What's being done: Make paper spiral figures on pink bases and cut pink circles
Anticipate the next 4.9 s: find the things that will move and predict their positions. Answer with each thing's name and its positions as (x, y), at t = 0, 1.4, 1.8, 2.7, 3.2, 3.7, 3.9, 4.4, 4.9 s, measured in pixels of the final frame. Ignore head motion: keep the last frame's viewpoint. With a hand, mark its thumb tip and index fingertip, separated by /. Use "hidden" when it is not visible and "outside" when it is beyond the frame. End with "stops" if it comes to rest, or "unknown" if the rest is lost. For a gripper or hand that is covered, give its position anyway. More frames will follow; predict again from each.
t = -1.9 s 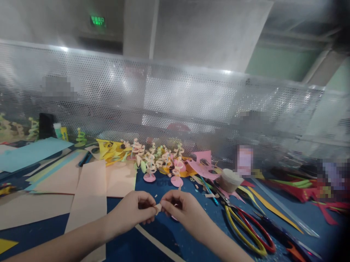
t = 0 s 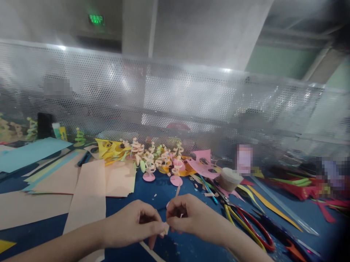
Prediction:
long peach paper strip: (151, 252) (133, 239) (133, 239) (132, 238) (132, 238) (132, 238) (132, 238) (134, 240) (136, 238)
left hand: (165, 228)/(166, 244) (162, 211)/(160, 218) (164, 216)/(161, 224) (164, 209)/(161, 218) (164, 216)/(160, 220) (166, 215)/(160, 222) (165, 212)/(160, 222) (161, 208)/(161, 219) (160, 206)/(161, 219)
right hand: (172, 225)/(169, 229) (165, 211)/(165, 215) (161, 214)/(163, 218) (160, 205)/(164, 213) (160, 206)/(162, 213) (160, 207)/(162, 215) (161, 207)/(162, 215) (161, 201)/(162, 208) (161, 201)/(161, 204)

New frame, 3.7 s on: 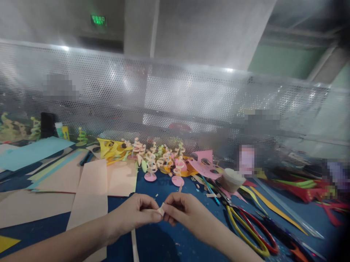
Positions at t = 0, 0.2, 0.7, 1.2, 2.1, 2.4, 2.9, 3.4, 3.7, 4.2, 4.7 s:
long peach paper strip: (134, 237) (134, 237) (136, 239) (138, 237) (135, 232) (132, 231) (119, 234) (120, 238) (130, 236) (134, 234) (136, 234)
left hand: (168, 215)/(162, 222) (166, 212)/(162, 222) (163, 208)/(163, 219) (161, 206)/(163, 219) (160, 204)/(157, 211) (154, 212)/(152, 215) (151, 214)/(152, 217) (153, 214)/(152, 217) (153, 216)/(152, 219) (153, 213)/(151, 218) (152, 208)/(151, 213)
right hand: (162, 206)/(164, 215) (162, 207)/(164, 214) (163, 201)/(164, 207) (163, 201)/(163, 204) (157, 205)/(159, 207) (152, 212)/(152, 211) (153, 219)/(149, 218) (153, 211)/(153, 218) (150, 213)/(154, 222) (150, 213)/(153, 224) (154, 217)/(154, 215)

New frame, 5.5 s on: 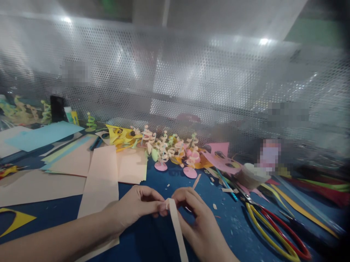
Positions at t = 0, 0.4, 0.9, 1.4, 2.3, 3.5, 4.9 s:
long peach paper strip: (177, 226) (173, 227) (185, 222) (189, 221) (184, 220) (169, 212) (167, 208)
left hand: (171, 206)/(169, 209) (169, 213)/(167, 210) (168, 208)/(166, 210) (168, 206)/(167, 209) (163, 210)/(167, 221) (170, 200)/(162, 207) (170, 208)/(168, 214)
right hand: (172, 205)/(172, 210) (168, 205)/(172, 208) (166, 205)/(168, 206) (167, 203)/(167, 211) (171, 205)/(164, 203) (174, 196)/(169, 195) (171, 204)/(168, 208)

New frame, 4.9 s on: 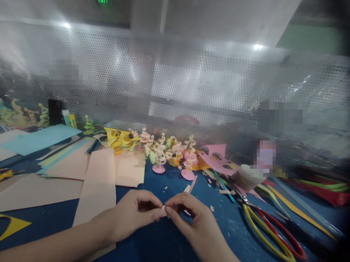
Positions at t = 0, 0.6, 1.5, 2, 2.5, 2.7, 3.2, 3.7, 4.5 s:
long peach paper strip: (164, 211) (163, 190) (163, 189) (162, 189) (168, 194) (169, 197) (160, 224) (157, 218) (163, 212)
left hand: (167, 211)/(165, 217) (167, 207)/(165, 214) (162, 209)/(165, 219) (163, 209)/(164, 217) (163, 212)/(161, 218) (166, 212)/(160, 215) (168, 210)/(161, 223) (166, 205)/(162, 222) (167, 207)/(167, 225)
right hand: (168, 207)/(165, 211) (170, 207)/(165, 207) (167, 210)/(162, 214) (169, 210)/(164, 211) (165, 210)/(167, 206) (165, 209)/(171, 201) (164, 209)/(168, 208) (166, 210)/(164, 206) (167, 210)/(168, 217)

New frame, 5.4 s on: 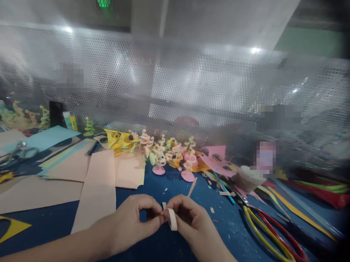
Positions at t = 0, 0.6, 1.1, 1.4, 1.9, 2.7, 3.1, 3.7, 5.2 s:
long peach paper strip: (172, 217) (176, 226) (170, 196) (163, 196) (166, 198) (163, 210) (162, 217) (167, 214) (163, 202)
left hand: (163, 218)/(165, 224) (164, 227)/(163, 236) (161, 217)/(160, 223) (159, 217)/(162, 223) (164, 215)/(161, 223) (168, 211)/(162, 213) (166, 207)/(161, 210) (167, 215)/(166, 213) (160, 219)/(164, 224)
right hand: (164, 212)/(168, 215) (166, 201)/(169, 238) (169, 215)/(166, 215) (165, 213)/(162, 215) (166, 212)/(163, 217) (168, 207)/(169, 199) (168, 218)/(160, 219) (164, 210)/(166, 205) (166, 212)/(165, 217)

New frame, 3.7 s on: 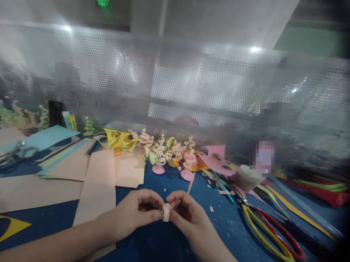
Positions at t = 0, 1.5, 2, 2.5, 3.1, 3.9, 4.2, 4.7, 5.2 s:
long peach paper strip: (166, 213) (163, 201) (164, 213) (161, 222) (159, 216) (156, 195) (156, 192) (160, 189) (163, 191)
left hand: (167, 213)/(165, 212) (159, 218)/(163, 223) (163, 213)/(161, 213) (167, 212)/(162, 215) (164, 207)/(162, 212) (167, 211)/(167, 216) (167, 215)/(166, 215) (165, 211)/(164, 217) (159, 216)/(162, 225)
right hand: (164, 208)/(166, 203) (165, 211)/(165, 215) (165, 205)/(165, 215) (166, 206)/(169, 205) (164, 216)/(159, 216) (165, 209)/(170, 195) (165, 208)/(169, 198) (163, 206)/(163, 217) (166, 212)/(160, 213)

